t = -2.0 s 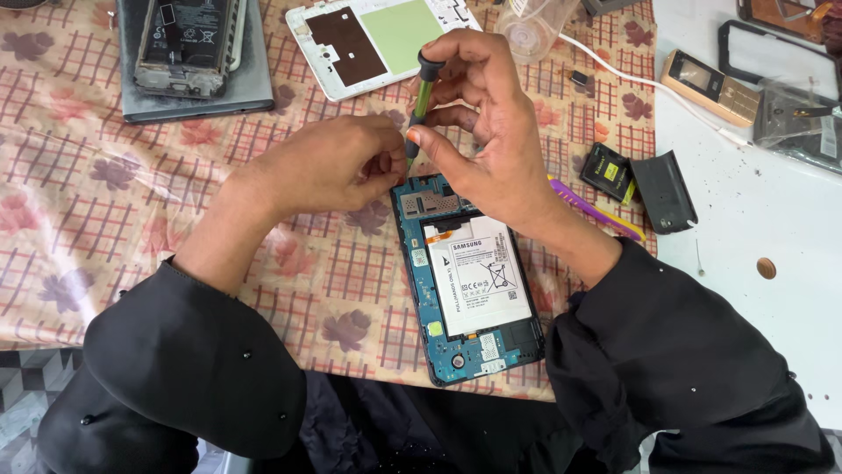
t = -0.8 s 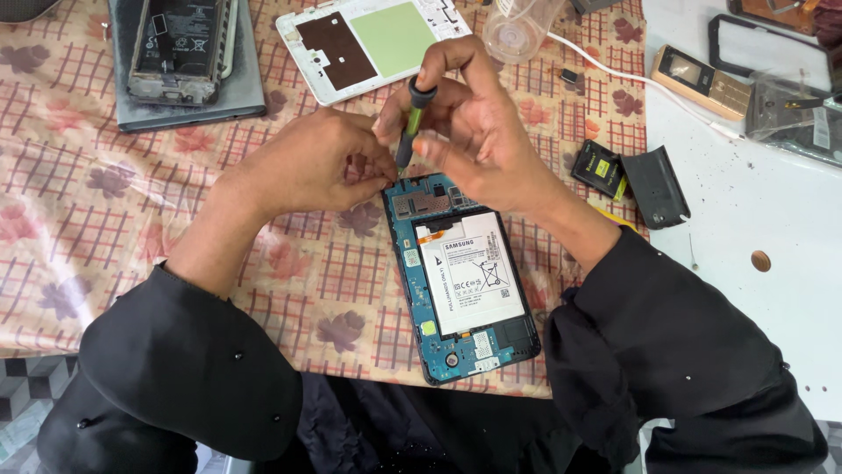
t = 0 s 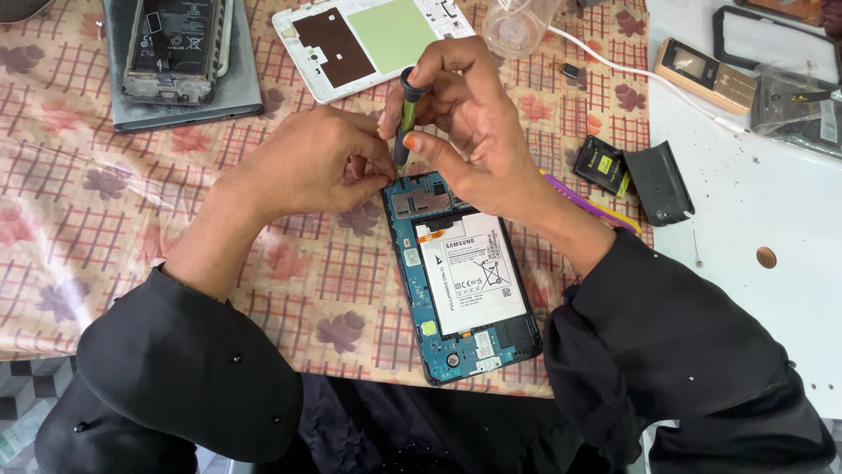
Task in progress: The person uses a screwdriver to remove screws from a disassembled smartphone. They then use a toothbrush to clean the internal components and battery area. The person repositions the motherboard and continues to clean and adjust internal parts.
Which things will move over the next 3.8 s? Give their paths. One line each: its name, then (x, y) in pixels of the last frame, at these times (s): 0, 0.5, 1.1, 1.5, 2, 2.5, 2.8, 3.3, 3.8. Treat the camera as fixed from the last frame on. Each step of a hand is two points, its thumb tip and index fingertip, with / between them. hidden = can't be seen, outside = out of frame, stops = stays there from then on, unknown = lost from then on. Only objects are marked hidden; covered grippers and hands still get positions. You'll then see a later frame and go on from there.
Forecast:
green and black screwdriver: (405, 125) (420, 112) (468, 63) (441, 93) (432, 107) (457, 92) (587, 136) (613, 150) (521, 286)
left hand: (378, 184)/(386, 177) (385, 187)/(388, 179) (391, 179)/(388, 161) (406, 175)/(393, 156) (405, 168)/(391, 152) (390, 162)/(386, 148) (471, 197)/(481, 179) (504, 218)/(513, 210) (502, 242)/(501, 225)
right hand: (401, 140)/(424, 92) (423, 125)/(450, 71) (472, 76)/outside (444, 104)/(476, 21) (431, 119)/(460, 57) (451, 105)/(497, 26) (578, 144)/(661, 63) (600, 164)/(683, 94) (514, 309)/(553, 241)

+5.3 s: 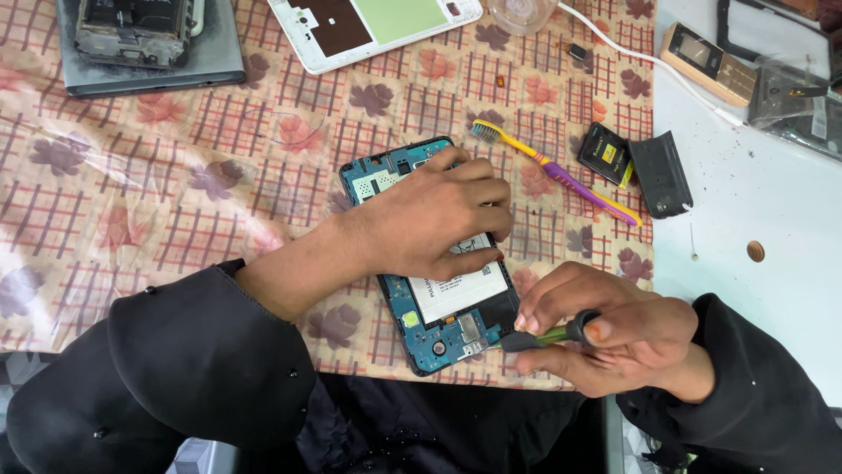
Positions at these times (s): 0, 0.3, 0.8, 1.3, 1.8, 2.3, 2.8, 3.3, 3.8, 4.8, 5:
green and black screwdriver: (545, 337) (536, 336) (537, 334) (536, 365) (541, 352) (555, 336) (662, 217) (627, 206) (605, 213) (596, 214) (594, 215)
opened Samsung phone with blue circuit board and white battery: (433, 257) (431, 256) (430, 256) (428, 256) (427, 255) (425, 254) (425, 249) (421, 244) stops
left hand: (492, 260)/(493, 238) (481, 305)/(497, 267) (467, 331)/(504, 281) (470, 341)/(509, 301) (466, 339)/(500, 302) (467, 343)/(471, 337) (476, 349)/(501, 313) (438, 360)/(445, 305) (439, 365)/(454, 331) (446, 349)/(453, 313) (463, 340)/(459, 309)
right hand: (523, 371)/(573, 318) (517, 372)/(564, 322) (518, 371)/(566, 320) (555, 389)/(591, 378) (550, 361)/(581, 358) (570, 345)/(607, 331) (675, 214)/(777, 150) (634, 211)/(717, 151) (613, 214)/(684, 169) (606, 221)/(671, 176) (603, 223)/(668, 174)

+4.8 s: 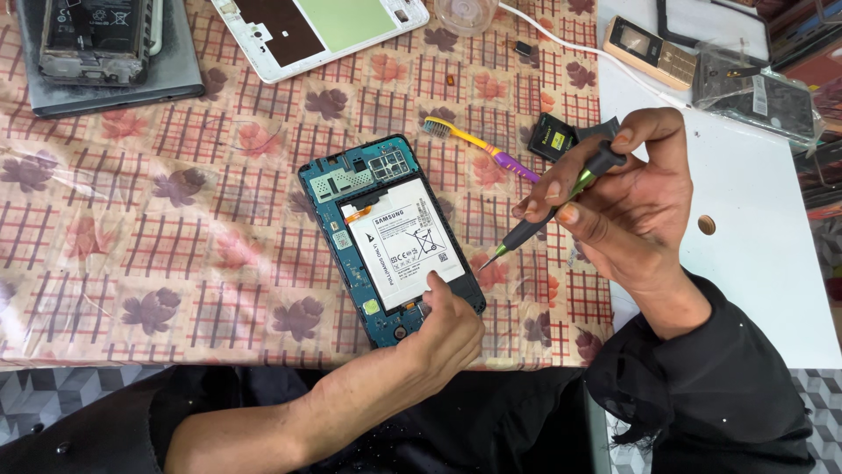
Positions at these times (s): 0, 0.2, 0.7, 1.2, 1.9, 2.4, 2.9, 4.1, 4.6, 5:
green and black screwdriver: (559, 201) (557, 203) (560, 197) (546, 145) (489, 208) (523, 187) (565, 180) (585, 115) stops
yellow and purple toothbrush: (505, 159) (505, 159) (505, 159) (505, 159) (505, 159) (505, 159) (505, 159) (537, 168) (541, 178) (547, 185)
opened Samsung phone with blue circuit board and white battery: (392, 242) (392, 242) (390, 241) (388, 247) (396, 249) (412, 253) (435, 269) stops
left hand: (426, 343)/(430, 307) (442, 333)/(435, 302) (439, 326)/(436, 312) (470, 202)/(474, 191) (360, 196)/(369, 141) (383, 197)/(387, 152) (421, 210)/(447, 136) (370, 230)/(386, 166) (370, 231)/(390, 167) (373, 231)/(395, 164)
right hand: (565, 206)/(618, 158) (563, 208)/(615, 157) (568, 195)/(625, 142) (542, 158)/(546, 106) (483, 306)/(458, 246) (526, 239)/(507, 207) (565, 210)/(553, 164) (570, 186)/(555, 163) (581, 192)/(563, 171) (582, 196)/(562, 178)

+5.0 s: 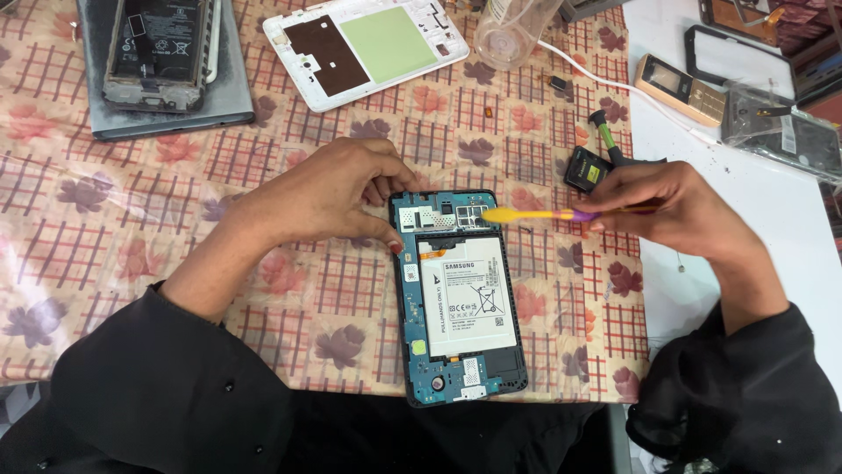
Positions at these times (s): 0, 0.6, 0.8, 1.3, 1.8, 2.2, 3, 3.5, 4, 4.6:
yellow and purple toothbrush: (579, 216) (581, 212) (587, 202) (589, 220) (558, 200) (558, 198) (550, 196) (560, 203) (562, 198) (580, 203)
right hand: (604, 224)/(585, 205) (606, 224)/(587, 203) (612, 220)/(593, 198) (611, 228)/(589, 209) (574, 216)/(559, 193) (575, 215)/(560, 192) (572, 210)/(559, 192) (582, 216)/(565, 196) (578, 210)/(562, 191) (611, 218)/(592, 197)

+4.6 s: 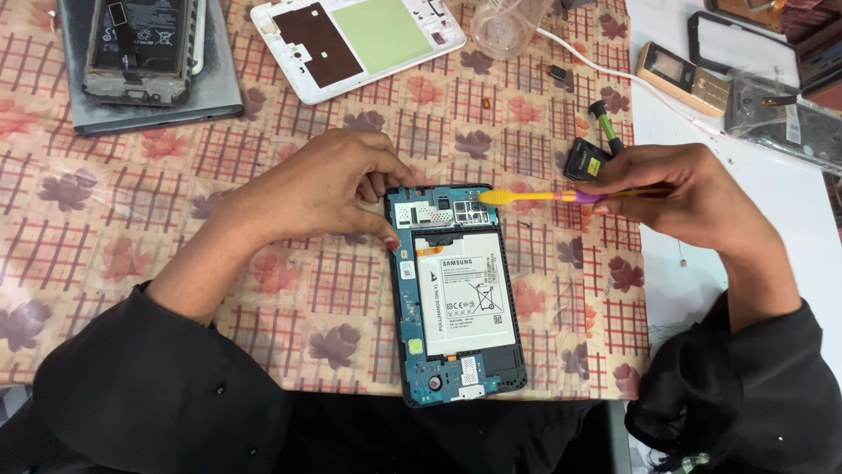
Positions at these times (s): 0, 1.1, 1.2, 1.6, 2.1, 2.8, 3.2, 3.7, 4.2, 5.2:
yellow and purple toothbrush: (580, 196) (588, 204) (583, 197) (586, 205) (591, 209) (582, 199) (579, 197) (572, 202) (581, 210) (579, 213)
right hand: (611, 211)/(592, 189) (610, 213)/(590, 195) (611, 213)/(590, 190) (615, 217)/(593, 197) (617, 219)/(596, 200) (605, 212)/(589, 192) (606, 211)/(590, 194) (605, 211)/(590, 194) (608, 224)/(584, 202) (605, 224)/(586, 206)

